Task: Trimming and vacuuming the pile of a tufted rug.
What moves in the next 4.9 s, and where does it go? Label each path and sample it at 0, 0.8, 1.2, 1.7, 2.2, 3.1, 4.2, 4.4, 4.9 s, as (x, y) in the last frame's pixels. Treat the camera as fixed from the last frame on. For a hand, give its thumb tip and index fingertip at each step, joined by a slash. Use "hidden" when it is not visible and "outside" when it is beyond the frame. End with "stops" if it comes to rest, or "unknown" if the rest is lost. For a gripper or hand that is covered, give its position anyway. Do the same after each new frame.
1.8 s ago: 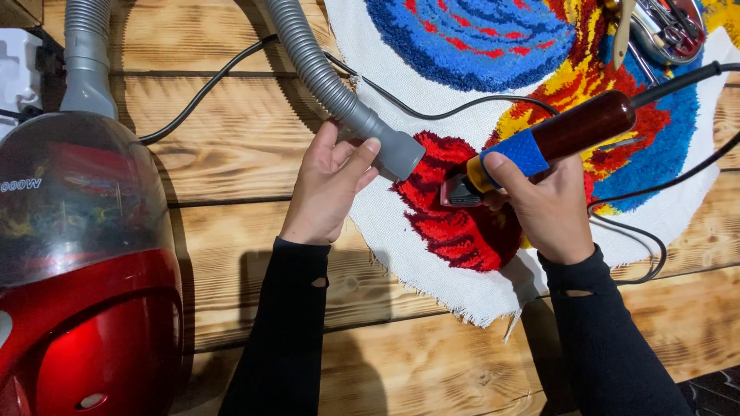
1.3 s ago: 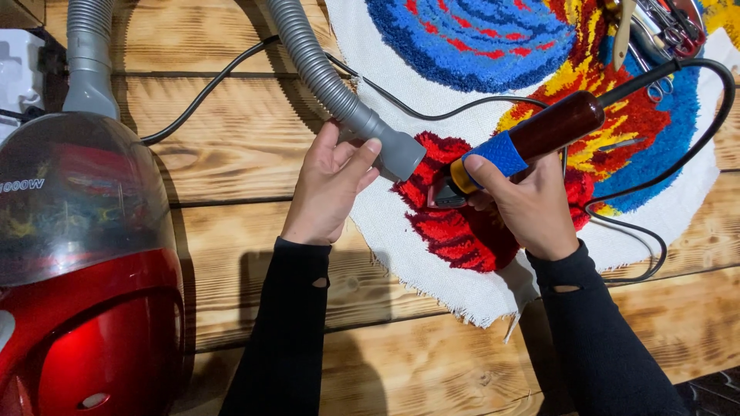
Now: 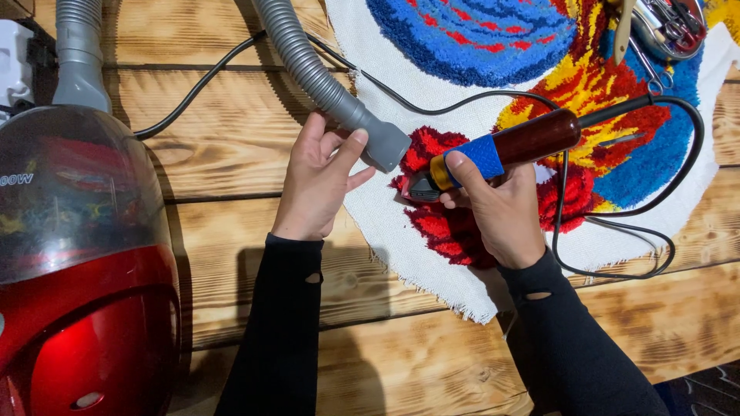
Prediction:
grey ribbed vacuum hose with nozzle: (319, 82) (334, 84) (326, 80) (324, 78) (321, 78) (330, 81) stops
maroon electric clipper with blue grip: (499, 151) (534, 145) (511, 147) (493, 151) (495, 157) (484, 273) (490, 274) (487, 270) (489, 256)
left hand: (362, 134)/(352, 106) (369, 141)/(365, 114) (362, 135)/(355, 102) (358, 134)/(353, 103) (353, 132)/(346, 100) (366, 138)/(356, 106) stops
right hand: (455, 155)/(459, 159) (487, 153)/(491, 160) (463, 160)/(485, 149) (453, 156)/(468, 151) (453, 161)/(458, 159) (445, 269)/(469, 239) (450, 268)/(474, 237) (448, 263)/(473, 231) (445, 254)/(477, 218)

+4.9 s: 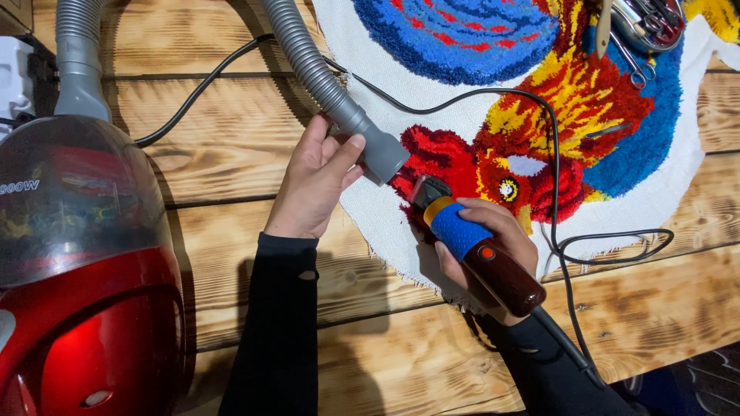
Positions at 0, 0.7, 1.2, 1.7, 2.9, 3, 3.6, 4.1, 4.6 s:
maroon electric clipper with blue grip: (480, 247) (461, 256) (442, 258) (452, 272) (426, 256) (432, 262) (423, 255) (433, 259) (432, 257)
right hand: (438, 248)/(467, 211) (425, 251)/(453, 220) (409, 250)/(440, 222) (422, 266)/(436, 240) (413, 262)/(420, 225) (422, 262)/(427, 230) (414, 256)/(420, 221) (416, 259)/(430, 227) (411, 255)/(429, 225)

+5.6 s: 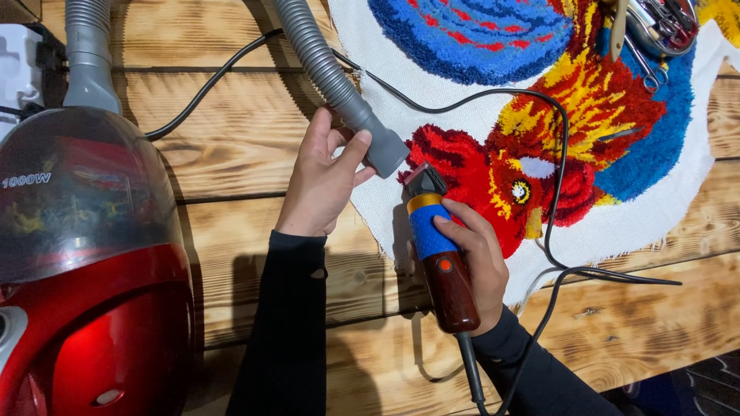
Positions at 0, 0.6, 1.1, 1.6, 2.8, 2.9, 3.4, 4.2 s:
maroon electric clipper with blue grip: (441, 252) (434, 247) (441, 250) (437, 246) (460, 241) (458, 238) (458, 230) (455, 230)
right hand: (418, 249)/(439, 220) (418, 247)/(433, 216) (410, 249)/(439, 218) (410, 243)/(435, 215) (421, 241)/(457, 207) (420, 238)/(456, 206) (419, 228)/(457, 198) (419, 227)/(458, 195)

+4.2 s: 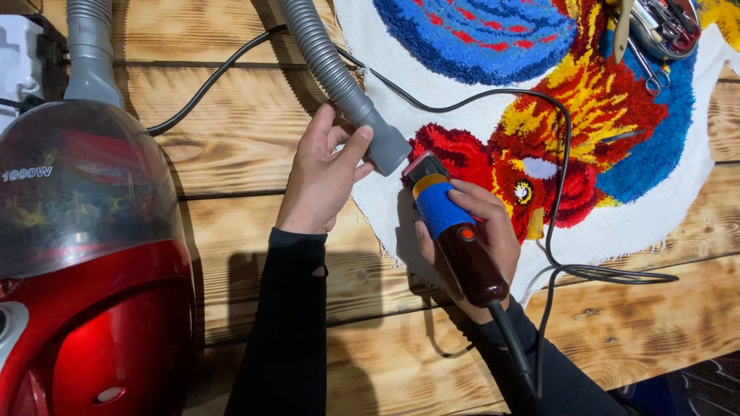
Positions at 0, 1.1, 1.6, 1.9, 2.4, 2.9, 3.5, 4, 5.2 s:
grey ribbed vacuum hose with nozzle: (330, 74) (304, 68) (238, 42) (273, 27) (329, 85) (338, 87) (350, 90) (345, 88) (342, 89)
maroon electric clipper with blue grip: (456, 229) (619, 191) (621, 184) (598, 184) (577, 188) (577, 190) (557, 187) (564, 187) (558, 173)
left hand: (369, 128)/(361, 104) (357, 130)/(342, 93) (302, 96)/(266, 48) (335, 85)/(307, 24) (377, 145)/(361, 113) (386, 151)/(369, 113) (402, 152)/(383, 116) (395, 152)/(378, 118) (392, 150)/(375, 121)
right hand: (420, 226)/(459, 194) (606, 188)/(594, 184) (626, 177)/(595, 198) (594, 185)/(565, 181) (560, 190)/(555, 172) (557, 195)/(560, 171) (536, 193)/(539, 168) (541, 191)/(550, 167) (538, 169)/(529, 173)

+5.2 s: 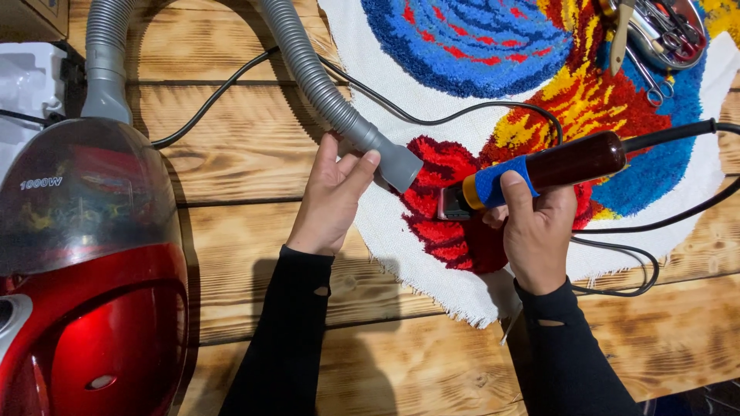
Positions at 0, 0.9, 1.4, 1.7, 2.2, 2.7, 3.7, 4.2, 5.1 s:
maroon electric clipper with blue grip: (532, 176) (520, 173) (521, 173) (525, 175) (509, 175) (542, 195) (506, 207) (523, 223) (509, 222)
left hand: (374, 155)/(361, 128) (372, 154)/(359, 126) (372, 153)/(350, 121) stops
right hand: (512, 171)/(505, 176) (500, 172)/(495, 174) (499, 174)/(487, 172) (501, 177)/(495, 174) (486, 176)/(484, 175) (515, 199)/(524, 187) (475, 213)/(501, 180) (491, 230)/(525, 196) (475, 229)/(513, 199)

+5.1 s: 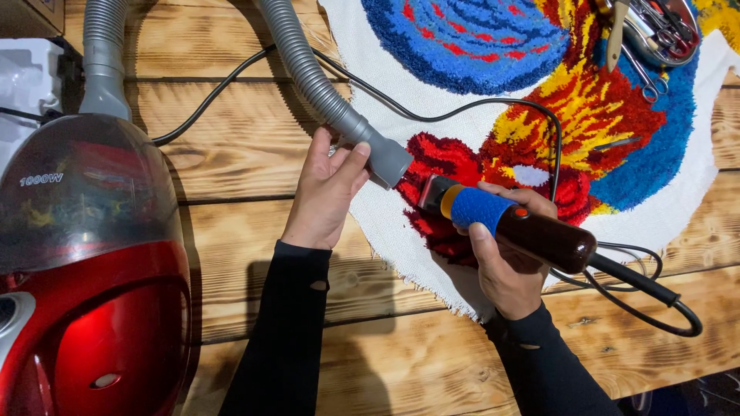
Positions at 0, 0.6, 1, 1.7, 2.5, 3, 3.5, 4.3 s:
grey ribbed vacuum hose with nozzle: (318, 90) (317, 89) (316, 90) (314, 89) (311, 88) (348, 96) (344, 98) (341, 103)
maroon electric clipper with blue grip: (506, 220) (495, 223) (486, 218) (486, 216) (477, 202) (566, 216) (556, 204) (560, 214)
left hand: (363, 146)/(347, 116) (364, 146)/(346, 117) (362, 147)/(348, 118) (363, 147)/(350, 119) (359, 144)/(351, 121) (388, 156)/(377, 123) (385, 154)/(375, 124) (384, 155)/(369, 126)
right hand: (473, 227)/(510, 196) (463, 228)/(498, 199) (455, 223)/(491, 193) (456, 224)/(491, 194) (446, 207)/(481, 177) (552, 210)/(560, 200) (539, 201)/(551, 184) (549, 201)/(543, 202)

